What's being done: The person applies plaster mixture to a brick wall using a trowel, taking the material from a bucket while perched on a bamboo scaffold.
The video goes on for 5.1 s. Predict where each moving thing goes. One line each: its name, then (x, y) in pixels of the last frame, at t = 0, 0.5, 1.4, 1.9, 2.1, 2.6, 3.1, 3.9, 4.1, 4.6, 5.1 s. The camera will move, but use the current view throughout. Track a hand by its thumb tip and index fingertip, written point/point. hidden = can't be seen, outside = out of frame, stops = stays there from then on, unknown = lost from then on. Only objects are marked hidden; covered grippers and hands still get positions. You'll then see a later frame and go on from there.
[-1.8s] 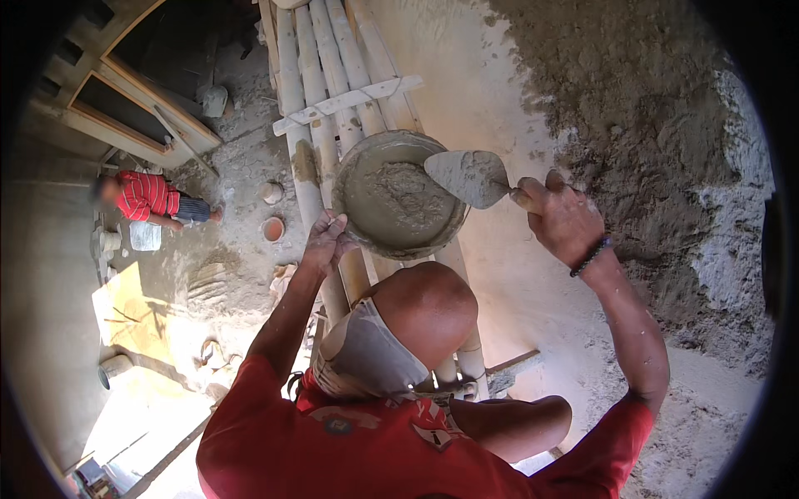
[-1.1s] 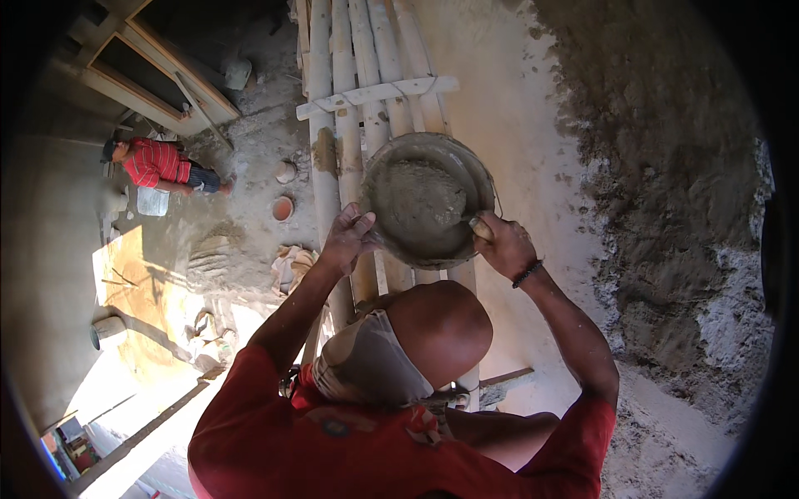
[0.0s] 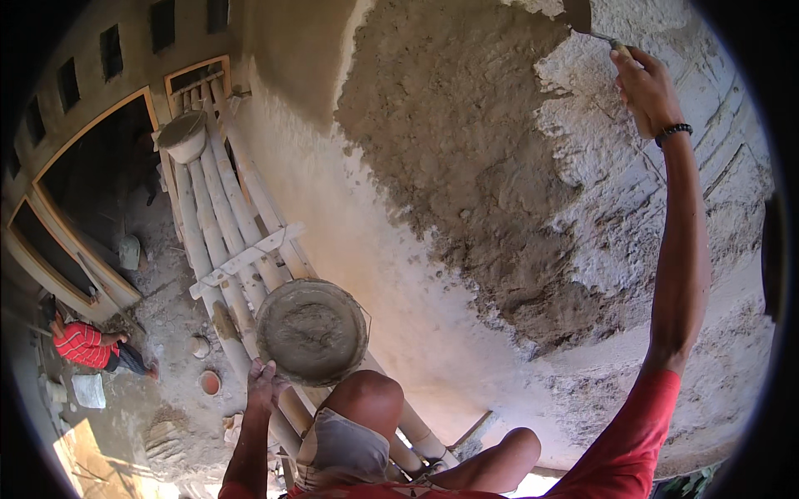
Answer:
metal trowel with wooden handle: (584, 25) (357, 298) (330, 345) (329, 322) (314, 267) outside (408, 123) (323, 336) (327, 332) (325, 319) outside
right hand: (613, 52)/(613, 55) (403, 300)/(398, 288) (365, 355)/(360, 342) (369, 337)/(362, 320) (375, 292)/(370, 260) (467, 1)/(467, 8) (448, 142)/(449, 137) (357, 343)/(356, 333) (362, 340)/(362, 329) (364, 333)/(363, 319) outside/(371, 3)

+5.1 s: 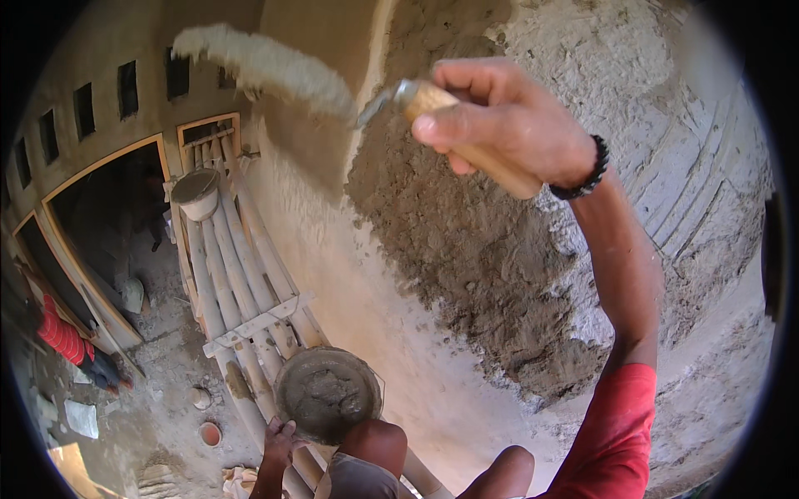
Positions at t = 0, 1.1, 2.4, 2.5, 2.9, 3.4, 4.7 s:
metal trowel with wooden handle: (331, 97) (374, 375) (313, 398) (330, 408) (318, 336) (327, 378) (397, 371)
left hand: (292, 424)/(291, 415) (349, 437)/(341, 427) (316, 433)/(297, 414) (317, 433)/(297, 415) (317, 432)/(296, 413) (315, 432)/(301, 414) (295, 422)/(297, 420)
right hand: (416, 126)/(421, 127) (414, 385)/(410, 373) (337, 391)/(330, 383) (354, 391)/(344, 385) (350, 353)/(341, 339) (366, 370)/(351, 366) (424, 395)/(428, 387)

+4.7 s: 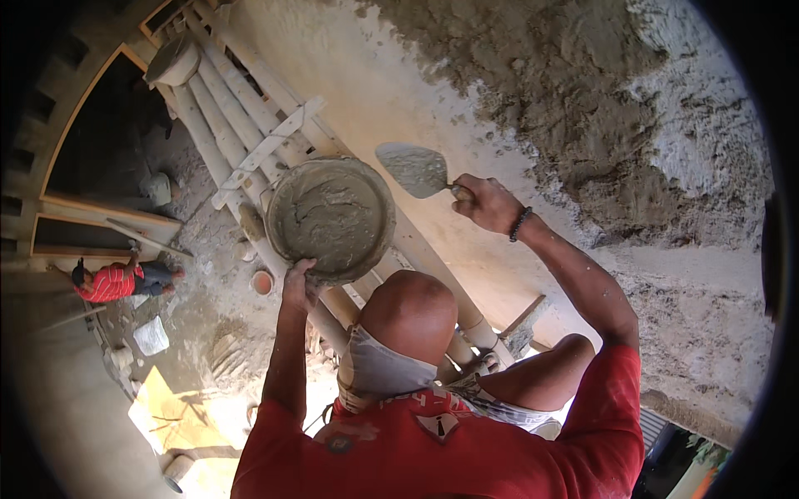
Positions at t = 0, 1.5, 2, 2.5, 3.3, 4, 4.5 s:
metal trowel with wooden handle: (423, 175) (400, 253) (526, 195) hidden (401, 252) (417, 187) (632, 29)
round mortar bucket with wire handle: (330, 220) (374, 242) (367, 238) (364, 241) (382, 242) (372, 242) (373, 235)
left hand: (312, 257)/(315, 253) (349, 288)/(354, 293) (352, 293)/(354, 294) (344, 292)/(347, 293) (365, 288)/(365, 286) (348, 288)/(352, 290) (349, 287)/(352, 288)
right hand: (459, 206)/(464, 196) (445, 269)/(446, 257) (589, 244)/(597, 212) unknown

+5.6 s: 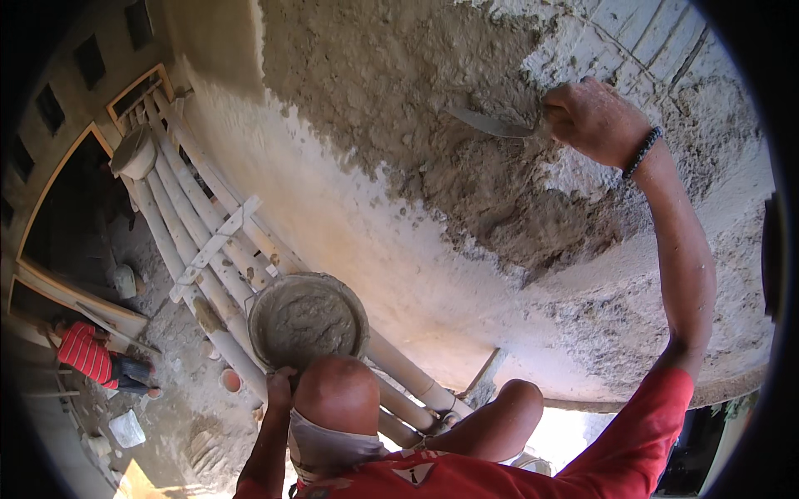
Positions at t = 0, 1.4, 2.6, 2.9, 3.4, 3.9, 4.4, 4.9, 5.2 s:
metal trowel with wooden handle: (508, 128) (392, 243) (413, 357) (418, 350) (471, 330) (691, 178) (442, 321) (420, 355) (413, 350)
round mortar bucket with wire handle: (308, 324) (306, 322) (397, 348) stops
left hand: (292, 373)/(293, 377) (291, 362)/(292, 367) (361, 366)/(365, 359) (361, 361)/(363, 359) (357, 359)/(355, 353) (356, 361)/(349, 355) (360, 363)/(363, 357) (365, 369)/(366, 356) (362, 370)/(365, 352)
right hand: (559, 116)/(562, 118) (445, 261)/(441, 250) (450, 370)/(443, 356) (460, 367)/(455, 352) (532, 356)/(534, 330) (698, 224)/(702, 196) (479, 337)/(473, 325) (451, 371)/(443, 358) (458, 368)/(453, 353)

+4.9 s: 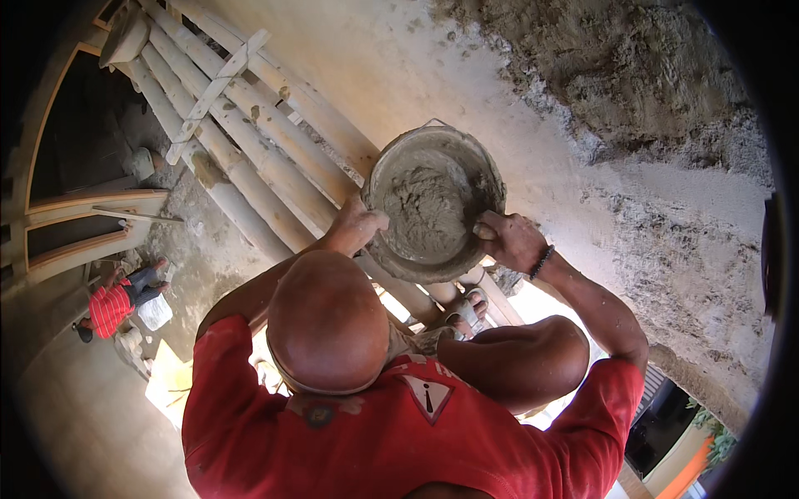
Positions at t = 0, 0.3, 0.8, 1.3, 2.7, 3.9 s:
metal trowel with wooden handle: (457, 213) (448, 206) (492, 189) (704, 71) (571, 104) (457, 195)
right hand: (490, 242)/(484, 224) (499, 240)/(497, 219) (572, 241)/(575, 205) (718, 129)/(718, 106) (641, 195)/(652, 142) (488, 219)/(480, 205)

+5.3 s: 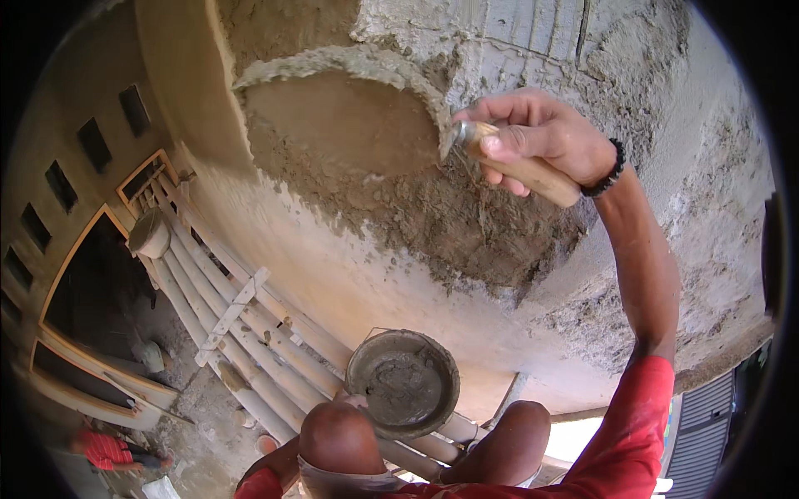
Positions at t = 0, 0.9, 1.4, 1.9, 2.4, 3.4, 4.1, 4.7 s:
metal trowel with wooden handle: (397, 125) (439, 353) (423, 393) (434, 336) (495, 150) (445, 383) (446, 364) (574, 194)
round mortar bucket with wire handle: (402, 383) (408, 381) (413, 382) (407, 383) (410, 379) (424, 382) (414, 382) (416, 376)
left hand: (367, 402)/(370, 395) (380, 398)/(382, 392) (379, 398)/(377, 387) (370, 398)/(375, 391) (371, 398)/(373, 388) (392, 394)/(393, 386) (377, 393)/(381, 381) (373, 391)/(371, 390)
right hand: (483, 143)/(463, 143) (472, 360)/(467, 352) (465, 404)/(455, 392) (486, 357)/(478, 331) (564, 175)/(541, 156) (468, 388)/(465, 381) (493, 379)/(487, 365) (620, 211)/(611, 196)

